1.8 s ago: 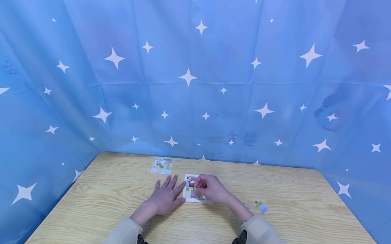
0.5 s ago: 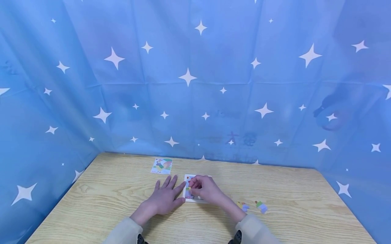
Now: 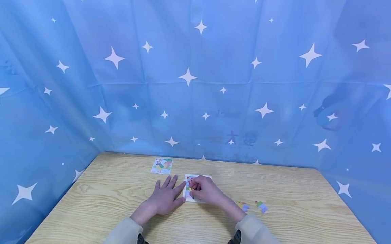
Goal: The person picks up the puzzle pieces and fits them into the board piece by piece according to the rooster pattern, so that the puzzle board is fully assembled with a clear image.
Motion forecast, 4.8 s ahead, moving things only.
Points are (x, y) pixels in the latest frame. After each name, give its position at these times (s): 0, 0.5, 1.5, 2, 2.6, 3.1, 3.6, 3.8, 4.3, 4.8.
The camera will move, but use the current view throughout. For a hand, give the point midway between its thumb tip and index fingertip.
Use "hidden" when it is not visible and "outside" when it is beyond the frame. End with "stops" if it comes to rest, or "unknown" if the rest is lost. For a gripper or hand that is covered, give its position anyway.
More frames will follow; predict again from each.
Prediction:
yellow and lavender puzzle piece: (244, 206) (244, 206) (244, 206) (244, 206) (244, 206) (244, 206) (243, 206) (243, 206) (242, 204) (238, 201)
right hand: (195, 192) (194, 192) (200, 189) (231, 192) (250, 203) (247, 205) (246, 206) (246, 206) (247, 205) (242, 201)

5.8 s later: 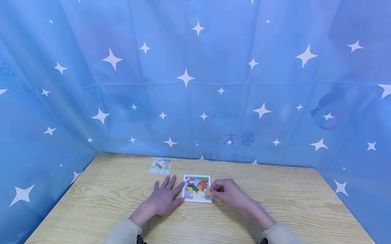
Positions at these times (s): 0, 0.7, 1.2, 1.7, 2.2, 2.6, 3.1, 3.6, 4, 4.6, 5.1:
yellow and lavender puzzle piece: (208, 195) (197, 194) stops
right hand: (215, 195) (204, 195) (202, 195) (200, 194) (200, 194) (200, 193) (199, 194) (199, 195) (199, 196) (210, 197) (244, 197)

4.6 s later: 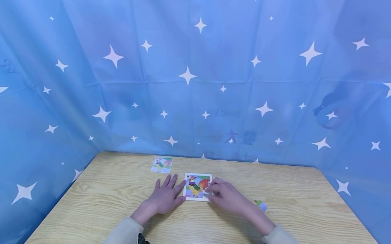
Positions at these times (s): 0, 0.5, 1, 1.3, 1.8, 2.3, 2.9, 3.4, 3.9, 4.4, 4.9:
green and blue corner puzzle piece: (261, 205) (261, 205) (261, 205) (262, 205) (261, 204) (262, 205) (264, 204) (262, 206) (253, 204) (241, 200) (232, 196)
right hand: (211, 196) (246, 196) (266, 202) (265, 205) (262, 204) (261, 204) (266, 206) (262, 205) (252, 201) (243, 197) (236, 193)

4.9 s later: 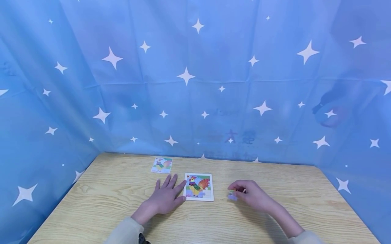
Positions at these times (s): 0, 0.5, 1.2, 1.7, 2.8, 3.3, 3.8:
green and blue corner puzzle piece: (232, 195) (230, 194) (228, 194) (223, 189) (206, 192) stops
right hand: (235, 192) (233, 191) (231, 191) (226, 186) (208, 191) stops

